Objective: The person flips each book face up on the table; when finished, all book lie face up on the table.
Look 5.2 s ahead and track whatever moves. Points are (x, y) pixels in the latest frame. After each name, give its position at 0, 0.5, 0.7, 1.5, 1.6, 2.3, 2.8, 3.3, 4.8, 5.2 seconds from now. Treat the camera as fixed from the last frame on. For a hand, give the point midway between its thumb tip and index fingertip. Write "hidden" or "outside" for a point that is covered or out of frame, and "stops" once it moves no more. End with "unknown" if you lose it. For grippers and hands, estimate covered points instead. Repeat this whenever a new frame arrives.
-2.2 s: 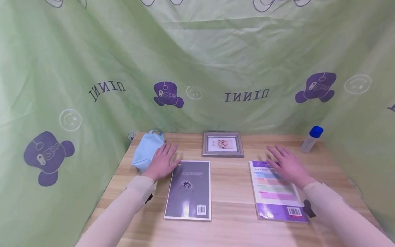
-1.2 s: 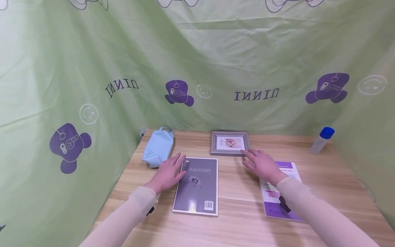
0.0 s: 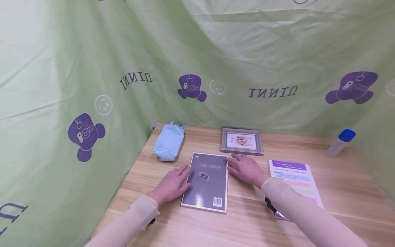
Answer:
left hand: (191, 177) (195, 190) (195, 194) (197, 200) (197, 199) (197, 200) (197, 201) (197, 199) (195, 198) (192, 197)
right hand: (227, 164) (222, 165) (220, 164) (218, 163) (218, 163) (221, 162) (224, 163) (221, 160) (224, 163) (224, 163)

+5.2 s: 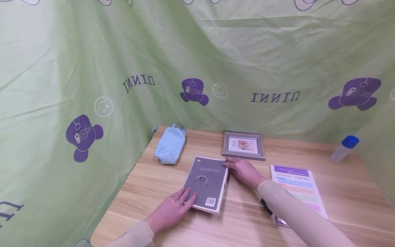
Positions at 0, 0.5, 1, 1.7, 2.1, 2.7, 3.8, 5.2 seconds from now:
book with gray back and BK front cover: (205, 183) (203, 183) (202, 182) (201, 180) (201, 178) (201, 175) (201, 169) (201, 165)
left hand: (193, 201) (189, 198) (188, 196) (185, 193) (183, 191) (180, 186) (177, 178) (176, 173)
right hand: (226, 167) (225, 167) (226, 167) (225, 166) (225, 164) (226, 163) (228, 160) (228, 155)

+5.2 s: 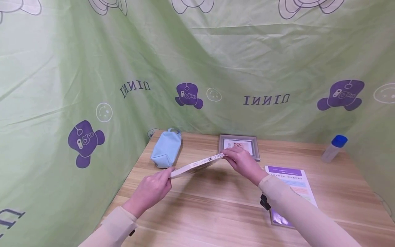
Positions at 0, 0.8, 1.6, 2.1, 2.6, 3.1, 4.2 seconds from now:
left hand: (171, 174) (169, 172) (170, 169) (170, 168) (171, 166) stops

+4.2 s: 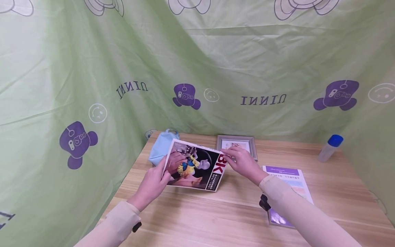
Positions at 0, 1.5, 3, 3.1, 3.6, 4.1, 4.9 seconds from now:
book with gray back and BK front cover: (194, 166) (197, 170) (198, 174) (198, 174) (198, 176) (198, 179) (199, 184)
left hand: (168, 165) (171, 163) (172, 165) (172, 166) (174, 170) (174, 172) (176, 177)
right hand: (222, 154) (222, 156) (221, 163) (221, 164) (222, 165) (221, 169) (221, 174)

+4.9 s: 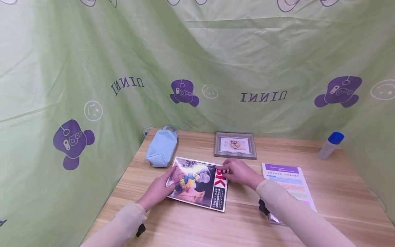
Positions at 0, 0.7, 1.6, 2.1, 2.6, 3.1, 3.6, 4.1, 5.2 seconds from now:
left hand: (174, 176) (175, 181) (175, 185) (176, 186) (177, 188) (178, 189) (181, 179) stops
right hand: (220, 173) (219, 174) (217, 172) (216, 171) (216, 171) (218, 171) (222, 185) (220, 194) (220, 192)

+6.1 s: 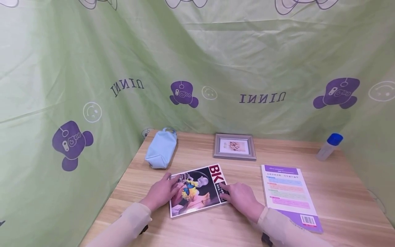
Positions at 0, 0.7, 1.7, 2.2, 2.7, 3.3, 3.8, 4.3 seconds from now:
left hand: (179, 183) (178, 185) (177, 189) (176, 191) (176, 192) (176, 195) (176, 197) (178, 200)
right hand: (220, 192) (220, 189) (222, 182) (222, 180) (221, 177) (220, 173) (219, 171) (218, 169)

